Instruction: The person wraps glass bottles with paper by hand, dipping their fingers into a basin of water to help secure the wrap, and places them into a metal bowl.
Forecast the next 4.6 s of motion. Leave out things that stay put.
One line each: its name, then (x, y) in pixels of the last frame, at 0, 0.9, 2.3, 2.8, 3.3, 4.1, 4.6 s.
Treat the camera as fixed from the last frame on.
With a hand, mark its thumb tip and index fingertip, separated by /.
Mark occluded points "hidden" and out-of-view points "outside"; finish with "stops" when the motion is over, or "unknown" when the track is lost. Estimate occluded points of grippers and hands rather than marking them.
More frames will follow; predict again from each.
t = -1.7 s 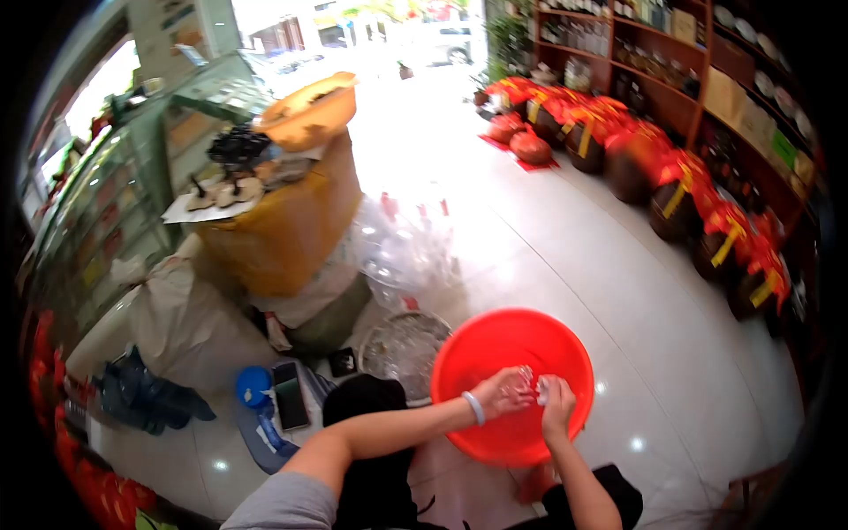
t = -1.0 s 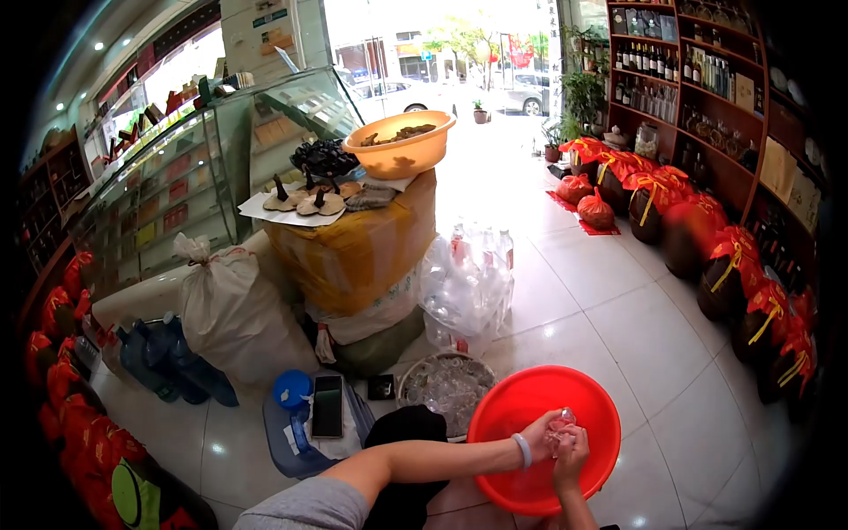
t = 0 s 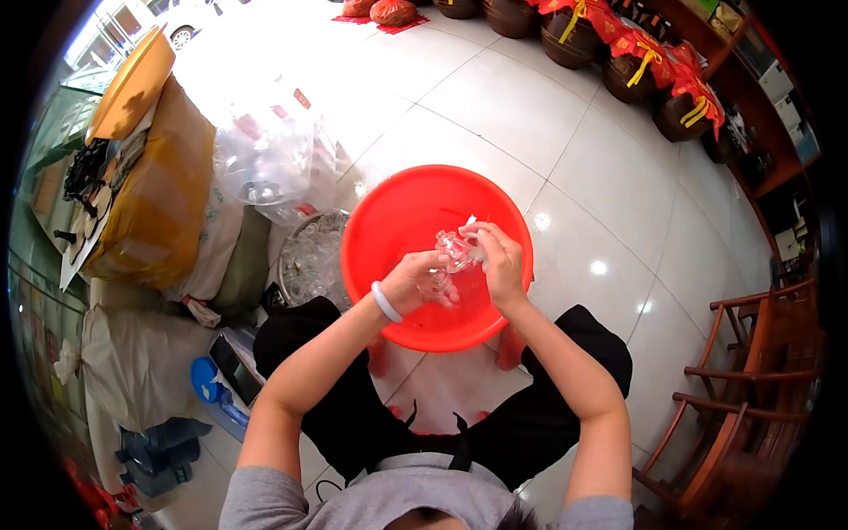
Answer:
small clear glass bottle: (454, 249) (475, 243) (432, 246) (431, 242) stops
small clear glass bottle: (435, 284) (430, 247) (428, 279) (425, 276) (428, 271) (474, 246) (492, 241)
white paper wipe: (472, 233) (479, 263) (456, 245) (453, 255) (450, 279) (478, 258) (478, 261)
left hand: (444, 257)/(458, 263) (421, 232)/(436, 241) (411, 228)/(443, 252) (410, 224)/(443, 252) (405, 222)/(435, 240) (412, 219)/(440, 242) (428, 229)/(436, 234)
right hand: (484, 232)/(465, 232) (485, 222)/(475, 240) (462, 238)/(454, 246) (461, 249)/(454, 250) (437, 284)/(434, 262) (487, 234)/(481, 239) (493, 237)/(487, 241)

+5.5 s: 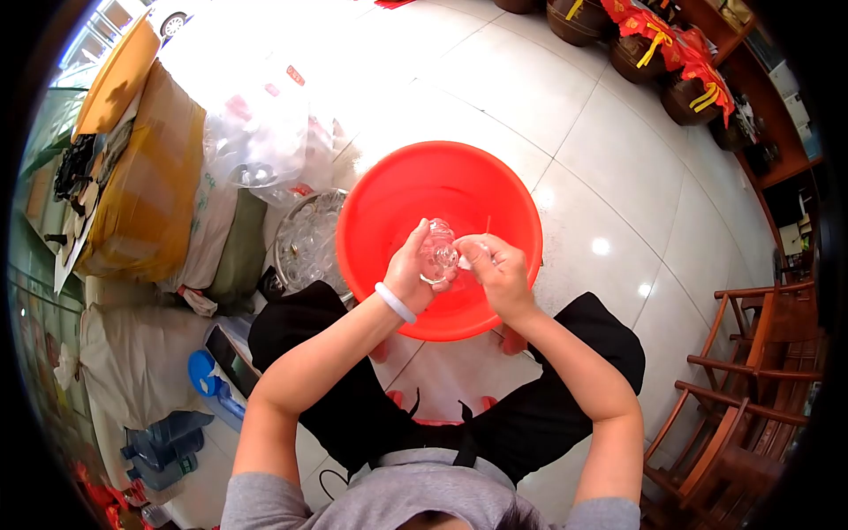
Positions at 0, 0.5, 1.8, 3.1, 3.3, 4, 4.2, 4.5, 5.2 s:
small clear glass bottle: (439, 268) (426, 262) (421, 260) (430, 261) (429, 261) (433, 288) (430, 273) (430, 260) (434, 248)
small clear glass bottle: (437, 242) (432, 234) (426, 229) (452, 249) (451, 250) (451, 254) (442, 247) (430, 232) (468, 261)
white paper wipe: (466, 260) (471, 283) (493, 263) (509, 256) (503, 261) (504, 254) (510, 248) (512, 241) (485, 273)
thin wooden toothpick: (488, 225) hidden (456, 258) (480, 249) (479, 251) (481, 242) (485, 234) (482, 229) (474, 219)
left hand: (421, 220)/(447, 237) (413, 210)/(450, 237) (410, 211)/(442, 222) (459, 271)/(457, 225) (458, 272)/(456, 224) (435, 227)/(458, 257) (435, 227)/(450, 246) (449, 250)/(428, 218) (474, 275)/(466, 237)
right hand: (461, 251)/(457, 249) (465, 249)/(462, 262) (472, 260)/(464, 256) (497, 252)/(492, 248) (494, 257)/(486, 255) (495, 246)/(489, 248) (501, 237)/(498, 241) (511, 222)/(504, 228) (479, 231)/(470, 236)

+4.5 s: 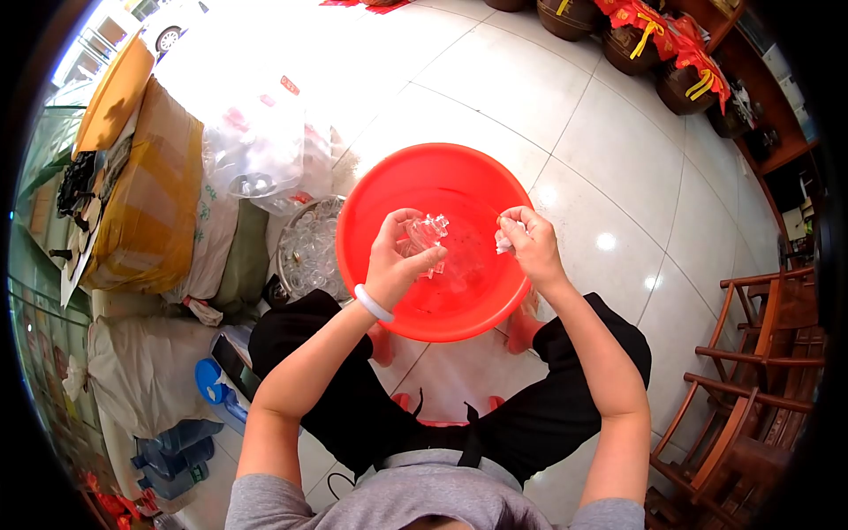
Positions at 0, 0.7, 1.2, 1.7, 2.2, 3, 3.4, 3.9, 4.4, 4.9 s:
small clear glass bottle: (424, 261) (427, 249) (429, 240) (439, 238) (421, 245) (431, 246) (435, 262) (434, 248) (437, 261) (435, 257)
small clear glass bottle: (423, 233) (462, 260) (483, 253) (485, 252) (480, 253) (481, 252) (453, 271) (427, 282) (427, 295) (426, 295)
white paper wipe: (506, 238) (481, 272) (461, 253) (466, 248) (465, 246) (465, 246) (465, 246) (490, 245) (485, 256) (481, 267)
thin wooden toothpick: (475, 228) (467, 218) (472, 208) (479, 209) (472, 211) (482, 208) (473, 219) (459, 235) (463, 256) (462, 253)
left hand: (441, 250)/(421, 219) (469, 274)/(458, 236) (418, 222)/(437, 221) (416, 220)/(449, 232) (406, 222)/(433, 235) (435, 249)/(439, 233) (435, 250)/(451, 254) (429, 249)/(445, 240) (441, 276)/(449, 244) (438, 266)/(437, 245)
right hand: (504, 220)/(498, 226) (473, 230)/(464, 235) (482, 225)/(475, 232) (488, 222)/(477, 227) (482, 225)/(472, 233) (488, 221)/(481, 228) (458, 240)/(461, 240) (475, 239)/(474, 240) (481, 259)/(477, 255) (474, 252)/(464, 257)

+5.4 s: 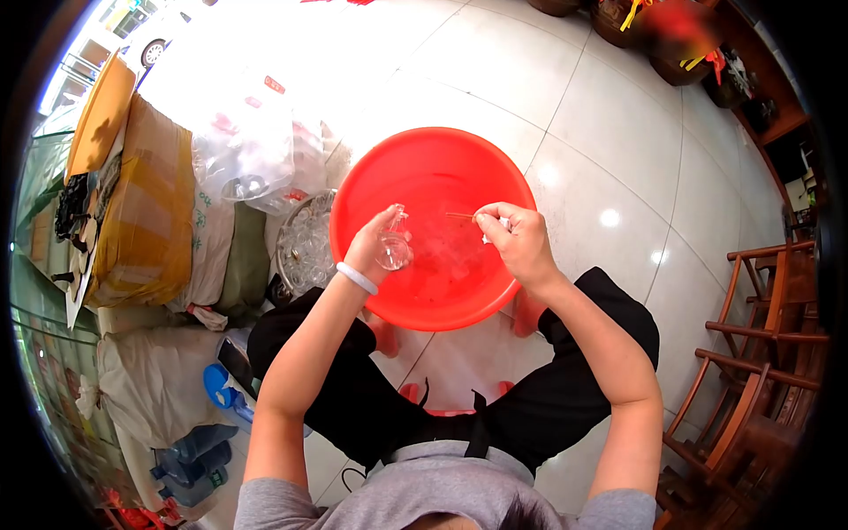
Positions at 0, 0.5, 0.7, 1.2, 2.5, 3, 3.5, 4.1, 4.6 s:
small clear glass bottle: (394, 223) (319, 204) (286, 223) hidden hidden hidden hidden hidden hidden
small clear glass bottle: (392, 252) (316, 226) (290, 242) hidden hidden hidden hidden hidden hidden
small clear bottle with white cap: hidden hidden hidden hidden hidden hidden hidden (425, 226) (443, 216)
white paper wipe: (496, 231) (503, 220) (492, 228) (438, 232) (443, 211) (491, 217) hidden hidden (457, 180)
thin wooden toothpick: (460, 215) (462, 203) (456, 217) (410, 232) (421, 216) (460, 220) (478, 236) (480, 229) (480, 207)
left hand: (391, 211)/(403, 218) (316, 192)/(325, 198) (290, 217)/(287, 218) (304, 249)/(293, 248) (321, 208)/(313, 200) (398, 178)/(404, 171) (401, 248)/(399, 248) (421, 213)/(424, 220) (432, 193)/(445, 206)
right hand: (481, 216)/(478, 222) (489, 206)/(482, 208) (478, 217)/(475, 219) (427, 229)/(425, 230) (435, 209)/(432, 210) (478, 217)/(477, 219) (495, 237)/(499, 236) (495, 231)/(501, 231) (458, 191)/(452, 191)

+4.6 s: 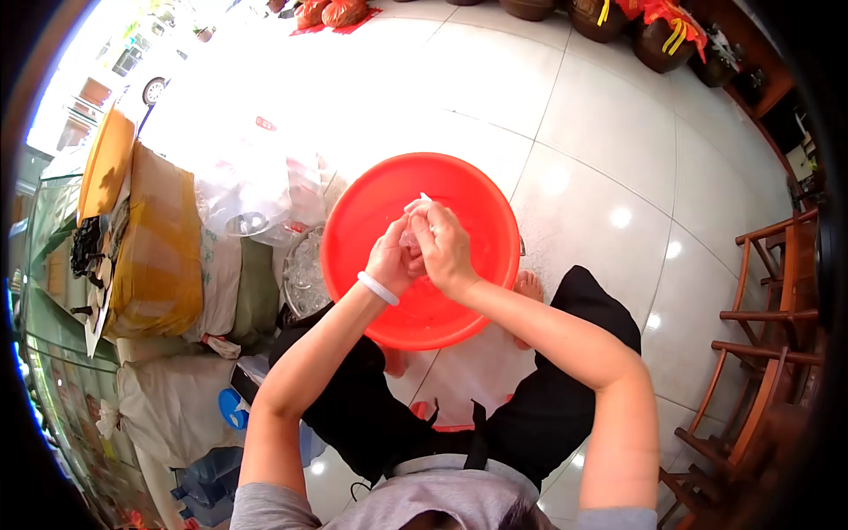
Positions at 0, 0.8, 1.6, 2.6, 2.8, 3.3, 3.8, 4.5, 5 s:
small clear bottle with white cap: (412, 241) (423, 217) (392, 205) (415, 218) (410, 217) (381, 211) (385, 212) (418, 226) (427, 210)
white paper wipe: (419, 205) (438, 232) (433, 198) (419, 201) (423, 215) (409, 197) (419, 203) (412, 206) (395, 220)
thin wooden toothpick: (453, 227) (436, 179) (444, 153) (426, 161) (433, 163) (461, 149) (447, 160) (432, 182) (458, 166)
left hand: (404, 219)/(416, 231) (434, 239)/(418, 206) (386, 203)/(395, 189) (409, 227)/(420, 207) (404, 221)/(414, 205) (372, 208)/(396, 202) (381, 212)/(396, 199) (416, 231)/(416, 209) (381, 214)/(379, 202)
right hand: (419, 217)/(417, 216) (445, 192)/(432, 204) (455, 166)/(434, 179) (436, 179)/(419, 189) (435, 186)/(415, 188) (463, 168)/(453, 159) (435, 191)/(430, 188) (416, 222)/(425, 210) (432, 198)/(446, 201)

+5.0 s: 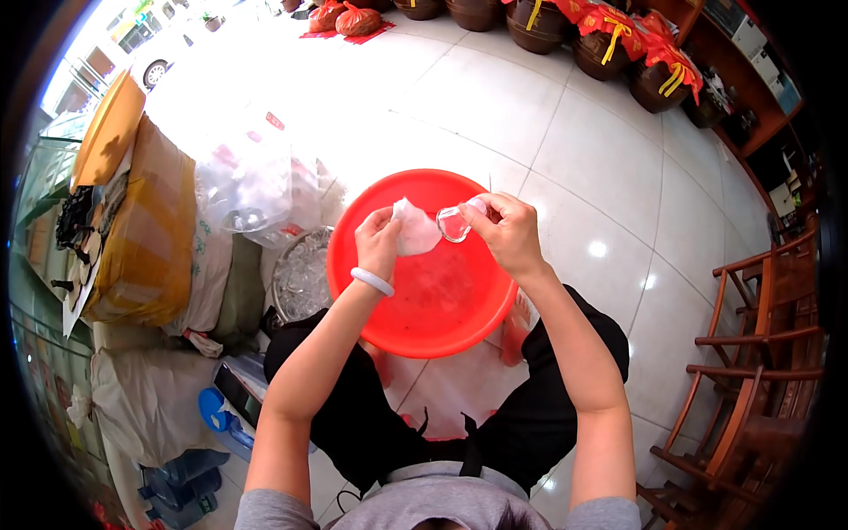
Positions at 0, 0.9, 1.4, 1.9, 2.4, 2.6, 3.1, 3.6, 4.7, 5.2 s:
small clear bottle with white cap: (457, 221) (444, 232) (438, 237) (436, 239) (442, 216) (445, 212) (456, 213) (441, 229) (418, 244) (444, 228)
white paper wipe: (415, 229) (430, 299) (436, 243) (434, 254) (411, 225) (434, 235) (442, 217) (435, 226) stops
thin wooden toothpick: (490, 184) (445, 226) (450, 221) (456, 216) (478, 195) hidden hidden hidden hidden (474, 208)
left hand: (402, 222)/(400, 210) (454, 275)/(454, 267) (441, 247)/(431, 216) (422, 219)/(430, 222) (389, 216)/(414, 202) (432, 236)/(424, 201) (428, 242)/(433, 200) (423, 225)/(428, 205) (409, 211)/(445, 215) (444, 253)/(446, 234)
right hand: (465, 210)/(474, 215) (438, 246)/(445, 250) (448, 220)/(446, 239) (442, 228)/(436, 237) (455, 207)/(457, 219) (463, 203)/(458, 220) (466, 203)/(456, 210) (444, 215)/(435, 231) (431, 236)/(431, 243) (453, 217)/(451, 228)

